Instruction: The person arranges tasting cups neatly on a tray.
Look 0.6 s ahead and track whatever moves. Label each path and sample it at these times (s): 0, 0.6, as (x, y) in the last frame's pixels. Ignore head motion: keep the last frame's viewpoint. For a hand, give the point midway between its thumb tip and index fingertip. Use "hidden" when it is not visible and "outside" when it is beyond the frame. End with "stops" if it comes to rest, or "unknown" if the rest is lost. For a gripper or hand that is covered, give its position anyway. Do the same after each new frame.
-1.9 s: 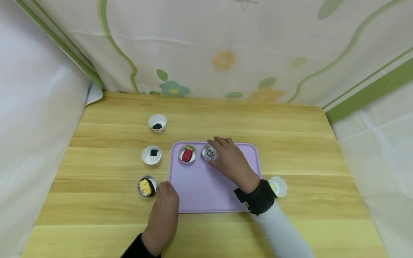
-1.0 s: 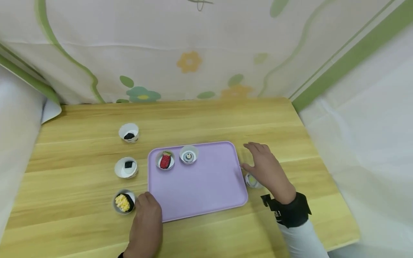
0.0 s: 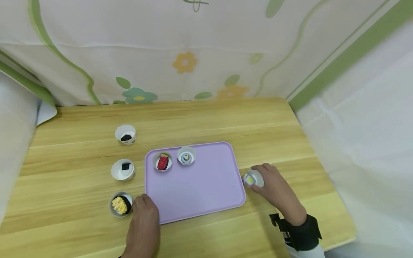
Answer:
tasting cup with pale yellow square sushi: (253, 179) (247, 169)
right hand: (251, 180) (246, 170)

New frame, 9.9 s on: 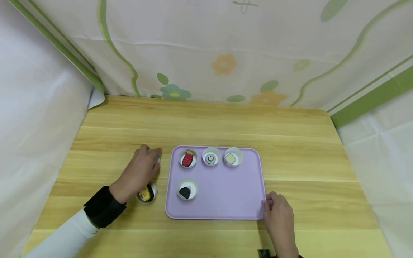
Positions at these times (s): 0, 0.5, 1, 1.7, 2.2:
tasting cup with white sushi and small black square: (154, 158) (155, 155) (164, 153) (190, 159) (191, 159)
left hand: (158, 157) (159, 154) (171, 156) (196, 165) (199, 166)

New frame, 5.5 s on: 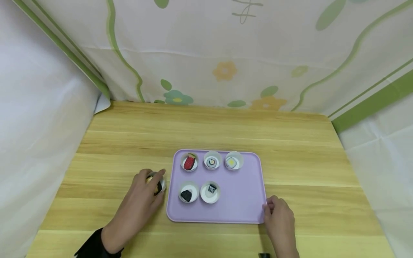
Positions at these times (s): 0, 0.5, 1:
tasting cup with yellow corn sushi: (156, 183) (196, 176) (235, 190)
left hand: (163, 184) (205, 178) (240, 197)

